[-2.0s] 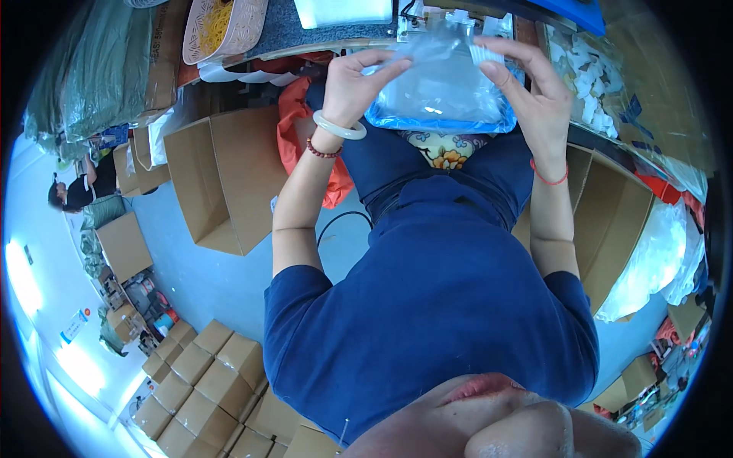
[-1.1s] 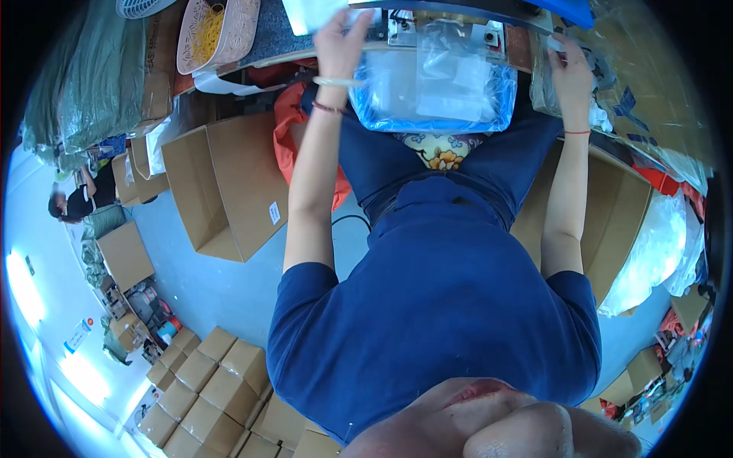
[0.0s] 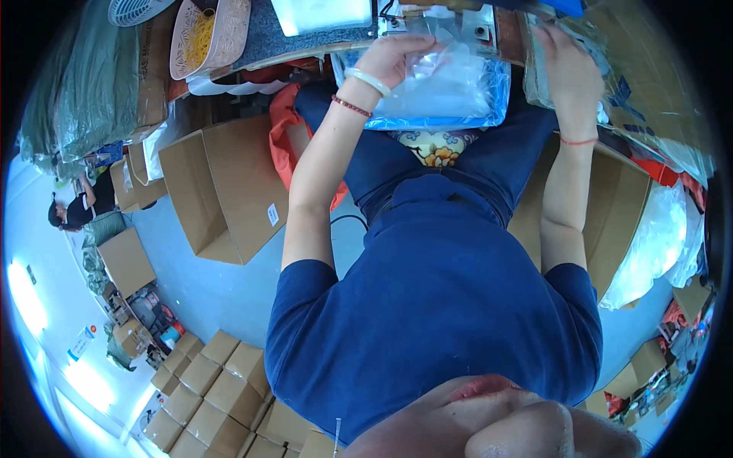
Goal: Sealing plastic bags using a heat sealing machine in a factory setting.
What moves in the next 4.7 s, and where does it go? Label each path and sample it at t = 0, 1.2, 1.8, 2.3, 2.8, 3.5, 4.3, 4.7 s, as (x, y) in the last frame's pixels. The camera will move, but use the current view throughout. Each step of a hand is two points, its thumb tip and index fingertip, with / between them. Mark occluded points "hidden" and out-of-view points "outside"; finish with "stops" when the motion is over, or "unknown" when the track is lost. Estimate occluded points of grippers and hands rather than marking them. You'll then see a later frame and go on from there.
clear plastic pouch: hidden (437, 95) (438, 60) (438, 60) hidden hidden hidden hidden
clear plastic pouch: hidden hidden hidden (365, 38) (435, 104) (436, 62) hidden hidden
white plastic spout: hidden hidden hidden (472, 76) (452, 75) hidden hidden hidden
clear plastic pouch: hidden hidden hidden hidden hidden (317, 24) (437, 104) (442, 63)
white plastic spout: hidden hidden hidden hidden hidden (556, 54) (450, 67) hidden
left hand: (425, 42)/(437, 42) (427, 100)/(432, 99) (407, 36)/(410, 33) (352, 55)/(347, 49) (425, 98)/(430, 97) (355, 39)/(350, 23) (429, 96)/(435, 94) (422, 42)/(429, 40)
right hand: (531, 40)/(533, 30) (461, 76)/(463, 61) (542, 36)/(543, 24) (477, 76)/(476, 57) (457, 72)/(457, 54) (550, 52)/(561, 42) (458, 63)/(456, 52) (550, 45)/(548, 29)

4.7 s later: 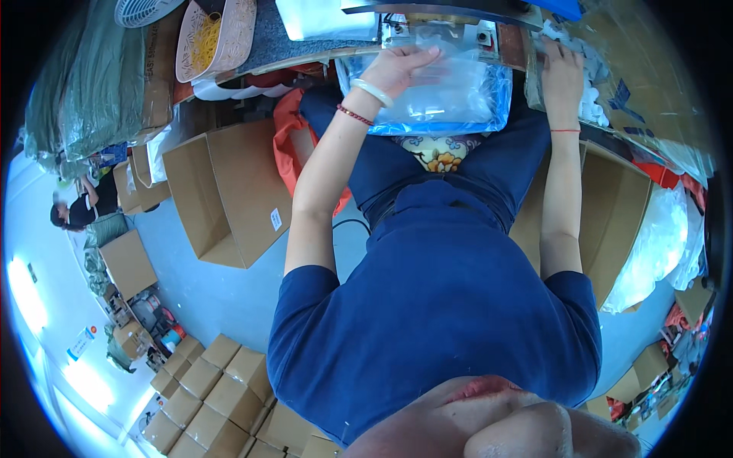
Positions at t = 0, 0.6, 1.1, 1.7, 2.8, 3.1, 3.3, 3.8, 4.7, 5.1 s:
clear plastic pouch: hidden (383, 52) (436, 114) (439, 63) hidden hidden hidden hidden hidden hidden
white plastic spout: hidden (474, 86) (454, 73) hidden hidden hidden hidden hidden hidden hidden
clear plastic pouch: hidden hidden hidden hidden (440, 104) (448, 66) (441, 66) (441, 66) hidden hidden
clear plastic pouch: hidden hidden hidden hidden hidden hidden hidden (388, 53) (441, 66) (441, 66)
white plastic spout: hidden hidden hidden hidden hidden hidden (546, 39) (461, 85) hidden hidden
left hand: (425, 47)/(431, 46) (369, 67)/(362, 57) (433, 103)/(439, 103) (359, 31)/(346, 15) (426, 87)/(435, 89) (431, 51)/(440, 52) (379, 30)/(372, 21) (368, 68)/(361, 63) (411, 44)/(409, 40) (345, 57)/(342, 51)
right hand: (550, 50)/(548, 34) (483, 85)/(480, 67) (461, 74)/(457, 55) (545, 59)/(546, 43) (467, 61)/(464, 45) (538, 44)/(535, 27) (545, 44)/(546, 28) (466, 88)/(463, 66) (543, 43)/(545, 33) (516, 68)/(520, 50)

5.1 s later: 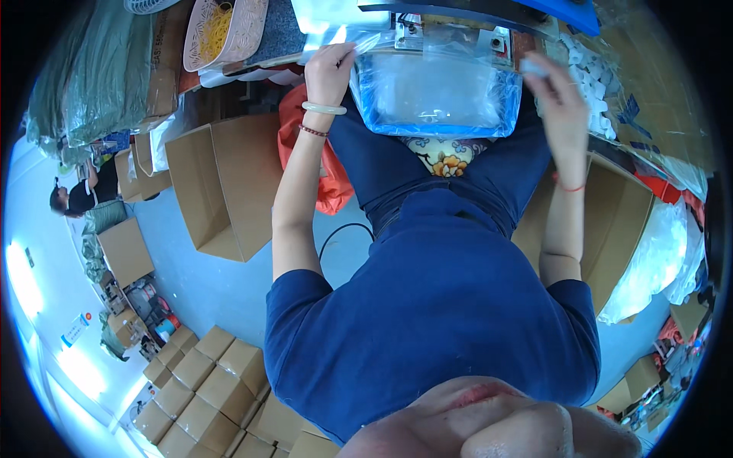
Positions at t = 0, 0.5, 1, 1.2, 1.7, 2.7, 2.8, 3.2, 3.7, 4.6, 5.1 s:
clear plastic pouch: (347, 40) (447, 97) (458, 68) (452, 74) (452, 74) hidden hidden hidden hidden hidden hidden
white plastic spout: (531, 68) (470, 82) (465, 58) (462, 48) (456, 24) hidden hidden hidden hidden hidden hidden
clear plastic pouch: hidden hidden hidden hidden (412, 54) (452, 110) (453, 93) (454, 69) (454, 69) hidden hidden
white plastic spout: hidden hidden hidden (564, 46) (476, 67) (471, 57) (463, 32) hidden hidden hidden hidden
white plastic spout: hidden hidden hidden hidden hidden hidden hidden hidden (565, 47) (473, 78) (474, 70)
left hand: (356, 54)/(354, 48) (428, 96)/(430, 90) (436, 50)/(444, 50) (376, 29)/(367, 13) (395, 71)/(389, 63) (441, 89)/(448, 92) (439, 65)/(448, 66) (401, 29)/(394, 19) (352, 9)/outside (434, 94)/(434, 89) (442, 92)/(443, 88)
right hand: (530, 76)/(534, 59) (477, 85)/(470, 66) (564, 71)/(565, 57) (562, 54)/(567, 39) (476, 86)/(476, 65) (484, 65)/(480, 48) (512, 50)/(512, 33) (556, 56)/(557, 43) (558, 50)/(566, 40) (477, 85)/(476, 65) (479, 79)/(477, 61)

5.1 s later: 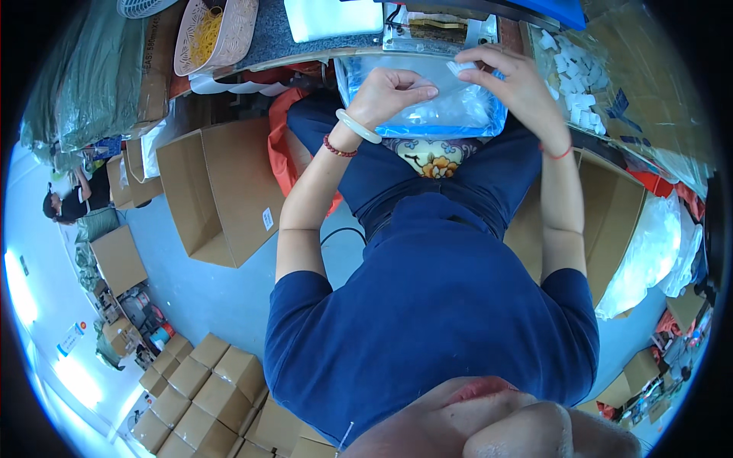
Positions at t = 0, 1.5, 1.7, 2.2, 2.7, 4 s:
white plastic spout: (462, 69) (443, 28) hidden hidden hidden hidden
clear plastic pouch: hidden (404, 75) (434, 107) (445, 72) (440, 67) hidden
white plastic spout: hidden (453, 66) (457, 86) hidden hidden hidden
clear plastic pouch: hidden hidden hidden hidden (347, 49) (442, 65)
left hand: (430, 93)/(431, 89) (407, 86)/(404, 78) (424, 109)/(429, 107) (425, 53)/(432, 55) (354, 62)/(353, 53) (350, 52)/(352, 42)
right hand: (467, 77)/(464, 61) (467, 79)/(468, 55) (458, 90)/(456, 69) (544, 43)/(544, 35) (510, 77)/(509, 60) (561, 60)/(563, 51)

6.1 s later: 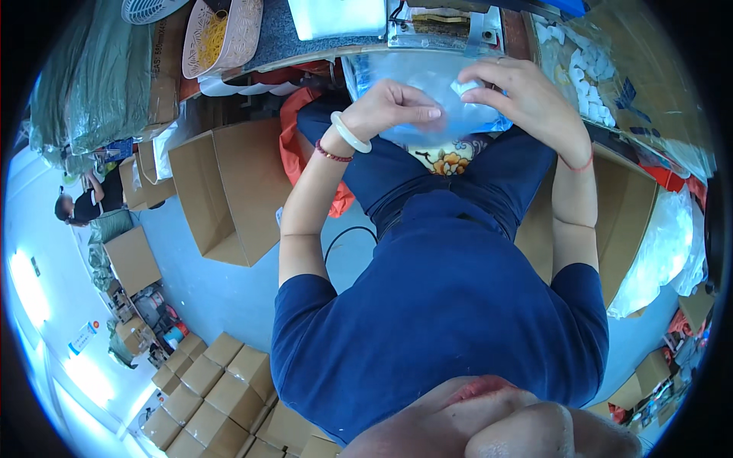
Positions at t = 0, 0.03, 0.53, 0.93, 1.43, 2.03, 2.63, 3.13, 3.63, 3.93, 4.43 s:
clear plastic pouch: (435, 112) (438, 118) (446, 64) (446, 64) hidden hidden hidden hidden hidden hidden hidden
clear plastic pouch: hidden hidden hidden (353, 39) (445, 95) (444, 70) (444, 70) hidden hidden hidden hidden
white plastic spout: hidden hidden hidden (512, 58) (463, 71) (455, 45) (445, 19) hidden hidden hidden hidden
clear plastic pouch: hidden hidden hidden hidden hidden hidden (406, 57) (446, 91) (446, 63) (446, 63) hidden
white plastic spout: hidden hidden hidden hidden hidden hidden (465, 67) (464, 38) hidden hidden hidden
clear plastic pouch: hidden hidden hidden hidden hidden hidden hidden hidden hidden (340, 40) (436, 93)
white plastic spout: hidden hidden hidden hidden hidden hidden hidden hidden (550, 39) (515, 56) (457, 68)
left hand: (433, 108)/(437, 109) (437, 114)/(442, 118) (404, 40)/(400, 35) (357, 55)/(353, 50) (429, 95)/(437, 95) (379, 24)/(376, 20) (391, 71)/(386, 66) (438, 77)/(447, 78) (371, 26)/(353, 8) (352, 55)/(350, 47) (430, 94)/(437, 91)
right hand: (468, 85)/(463, 70) (466, 89)/(462, 75) (547, 37)/(547, 20) (511, 70)/(511, 54) (465, 78)/(460, 56) (554, 49)/(554, 32) (468, 80)/(467, 62) (478, 50)/(473, 40) (545, 42)/(553, 30) (510, 66)/(514, 47) (461, 70)/(456, 52)

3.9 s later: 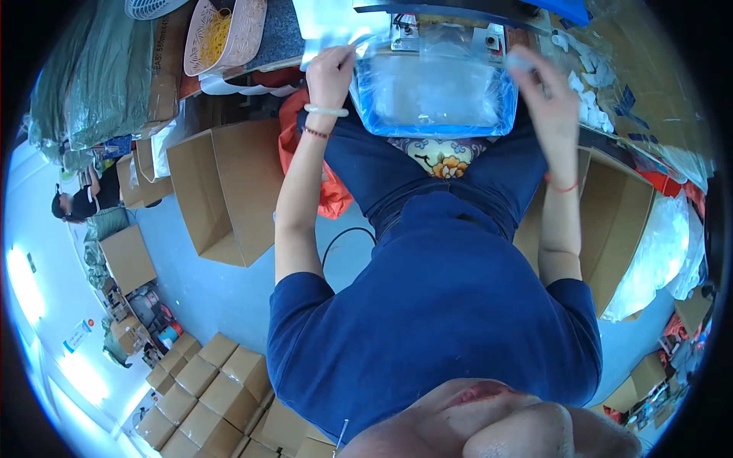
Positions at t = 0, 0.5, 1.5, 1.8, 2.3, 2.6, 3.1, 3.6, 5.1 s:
clear plastic pouch: (344, 41) (439, 97) (449, 64) hidden hidden hidden hidden hidden hidden
white plastic spout: (518, 62) (460, 73) (453, 37) (450, 26) hidden hidden hidden hidden hidden
clear plastic pouch: hidden hidden (364, 48) (414, 73) (452, 65) (446, 77) (446, 77) hidden hidden
white plastic spout: hidden hidden (508, 59) (450, 61) hidden hidden hidden hidden hidden
clear plastic pouch: hidden hidden hidden hidden hidden hidden (400, 57) (444, 104) hidden
white plastic spout: hidden hidden hidden hidden hidden (563, 57) (466, 77) (463, 50) hidden
left hand: (354, 57)/(353, 48) (433, 98)/(440, 95) (363, 61)/(357, 52) (414, 81)/(411, 72) (444, 52)/(453, 51) (380, 30)/(368, 16) (384, 68)/(380, 61) (439, 95)/(448, 98) (398, 72)/(393, 64)
right hand: (512, 72)/(517, 53) (465, 75)/(460, 57) (512, 72)/(511, 54) (467, 70)/(461, 47) (555, 63)/(556, 51) (560, 59)/(568, 52) (470, 85)/(468, 67) (471, 60)/(468, 48) (483, 88)/(482, 72)

